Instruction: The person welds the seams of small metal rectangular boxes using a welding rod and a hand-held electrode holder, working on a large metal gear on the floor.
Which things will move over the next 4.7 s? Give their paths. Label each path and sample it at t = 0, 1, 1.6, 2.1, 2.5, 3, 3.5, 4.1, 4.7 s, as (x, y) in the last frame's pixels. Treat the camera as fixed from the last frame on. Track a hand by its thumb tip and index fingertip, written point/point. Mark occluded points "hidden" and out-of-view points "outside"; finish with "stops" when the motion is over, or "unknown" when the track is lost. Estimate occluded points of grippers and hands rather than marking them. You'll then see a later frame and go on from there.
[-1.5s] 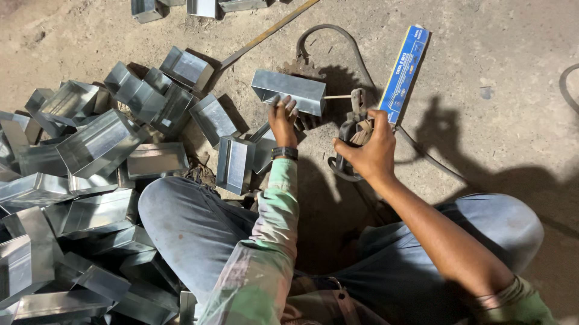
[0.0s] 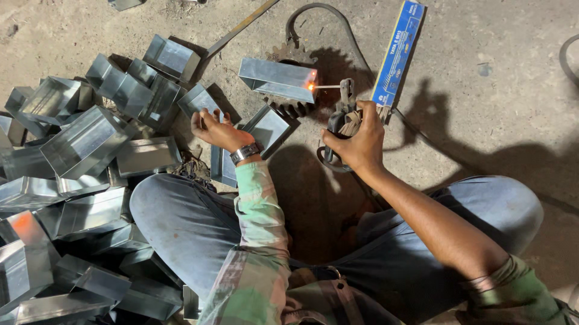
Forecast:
electrode holder with welding rod: (341, 119) (354, 109) (352, 117) (352, 115) (346, 121) (347, 122) (366, 116) (346, 119) (354, 121)
small rectangular metal box: (278, 80) (271, 88) (293, 89) stops
left hand: (203, 113)/(198, 114) (249, 84)/(242, 87) (300, 72)/(298, 69) (278, 76)/(275, 67) (248, 90)/(244, 87) (248, 88)/(245, 88) (292, 112)/(291, 98) (256, 92)/(255, 84) (253, 91)/(253, 85)
right hand: (325, 130)/(358, 104) (334, 118)/(370, 99) (332, 126)/(369, 108) (332, 126)/(370, 105) (325, 131)/(365, 110) (325, 132)/(364, 111) (346, 118)/(383, 104) (323, 132)/(361, 110) (342, 114)/(373, 102)

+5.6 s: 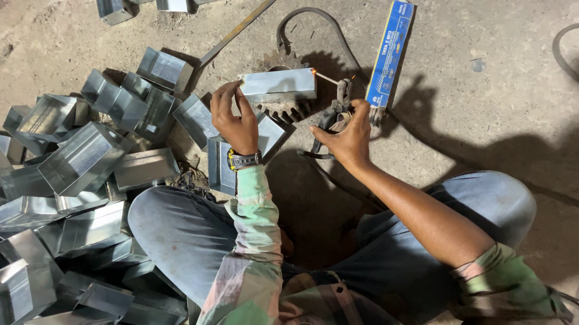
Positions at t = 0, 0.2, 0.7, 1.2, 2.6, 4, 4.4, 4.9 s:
electrode holder with welding rod: (335, 113) (336, 113) (338, 112) (337, 110) (336, 110) (347, 105) (340, 106) (340, 105)
left hand: (237, 90)/(238, 82) (238, 90)/(238, 83) (242, 89)/(241, 83) (242, 88)/(242, 81) (242, 87)/(242, 81) (282, 100)/(281, 76) (288, 91)/(285, 87) (264, 75)/(264, 73)
right hand: (314, 126)/(351, 103) (316, 125)/(354, 103) (317, 123)/(357, 103) (315, 123)/(354, 101) (315, 123)/(354, 99) (325, 114)/(364, 97) (321, 118)/(353, 95) (320, 118)/(354, 94)

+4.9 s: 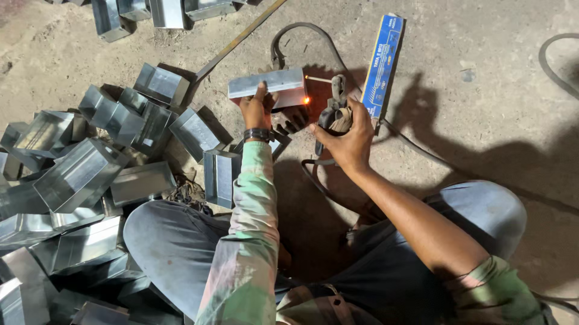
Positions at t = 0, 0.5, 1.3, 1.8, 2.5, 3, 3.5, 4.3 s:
left hand: (261, 85)/(260, 82) (243, 112)/(245, 114) (225, 128)/(220, 127) (241, 122)/(239, 123) (255, 86)/(257, 93) stops
right hand: (314, 125)/(347, 100) (311, 128)/(343, 100) (311, 130)/(335, 104) (315, 123)/(345, 100) stops

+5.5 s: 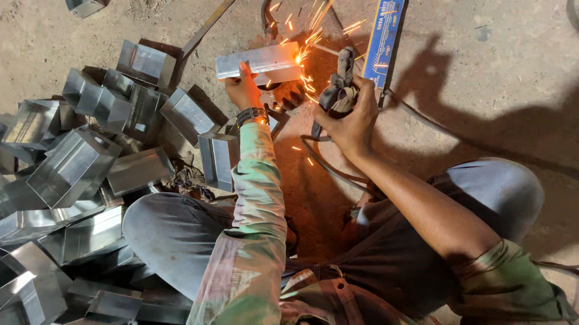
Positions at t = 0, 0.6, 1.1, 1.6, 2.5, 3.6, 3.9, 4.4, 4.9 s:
electrode holder with welding rod: (337, 88) (331, 90) (330, 90) (324, 92) (329, 87) (330, 91) (343, 81) (349, 90) (331, 98)
left hand: (242, 63)/(243, 67) (243, 61)/(243, 64) (242, 62)/(245, 68) (242, 59)/(242, 62) (240, 57)/(241, 63) (241, 61)/(242, 62) (240, 59)/(242, 62) (237, 42)/(228, 38) (281, 60)/(277, 54)
right hand: (317, 105)/(349, 80) (311, 108)/(344, 81) (311, 107)/(342, 82) (310, 117)/(332, 82) (314, 106)/(341, 73) (316, 112)/(338, 79) (321, 95)/(361, 73) (328, 94)/(348, 94) (310, 112)/(335, 107)

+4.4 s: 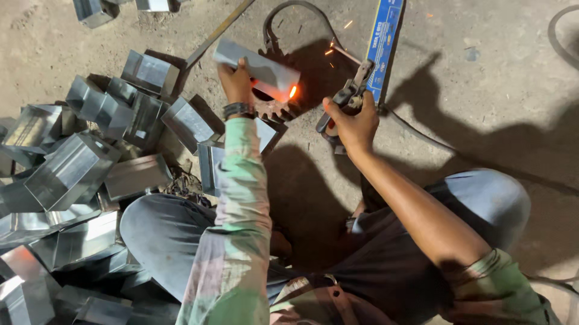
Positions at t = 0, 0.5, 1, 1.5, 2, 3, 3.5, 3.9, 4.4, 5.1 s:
electrode holder with welding rod: (346, 97) (330, 105) (326, 110) (331, 111) (331, 106) (342, 99) (331, 96) (328, 101) (321, 107) (318, 104)
small rectangular metal box: (257, 71) (268, 79) (270, 75) (270, 75) (270, 75) (241, 23) hidden hidden hidden hidden
small rectangular metal box: (212, 168) (212, 168) (212, 168) (212, 168) (212, 168) (212, 168) (209, 183) (214, 147) (247, 76) (249, 70)
left hand: (240, 53)/(232, 49) (282, 69)/(278, 64) (228, 89)/(226, 87) (208, 88)/(206, 89) (210, 87)/(209, 86) (232, 18)/(220, 8) (228, 143)/(199, 147) (207, 132)/(199, 134) (233, 66)/(239, 66) (221, 118)/(216, 119)
right hand: (327, 101)/(346, 101) (310, 118)/(334, 113) (306, 122)/(333, 113) (309, 123)/(331, 105) (307, 119)/(329, 103) (320, 99)/(342, 97) (314, 100)/(337, 101) (311, 105)/(332, 107) (304, 116)/(329, 107) (298, 114)/(317, 96)

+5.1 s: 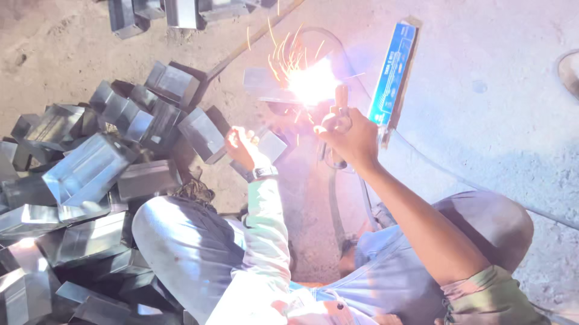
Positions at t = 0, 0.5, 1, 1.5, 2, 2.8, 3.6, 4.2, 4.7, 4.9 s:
electrode holder with welding rod: (336, 121) (337, 123) (335, 121) (340, 120) (344, 127) (336, 131) (336, 135) (341, 126) stops
small rectangular metal box: (276, 86) (276, 86) (276, 86) (279, 87) (286, 106) (284, 101) (284, 101) (287, 106) (286, 107) (285, 119)
left hand: (240, 130)/(235, 130) (227, 130)/(224, 133) (234, 127)/(229, 129) (264, 82)/(257, 78) (288, 88)/(289, 86) (228, 106)/(229, 106) (231, 105)/(232, 104) (277, 103)/(262, 82) (289, 127)/(284, 119) (293, 144)/(294, 136)
right hand: (317, 129)/(335, 114) (320, 131)/(334, 114) (318, 132)/(325, 121) (322, 127)/(339, 117) (324, 134)/(345, 129) (318, 141)/(343, 132) (317, 146)/(339, 131) (320, 135)/(341, 125) (325, 133)/(345, 123) (324, 133)/(346, 125)

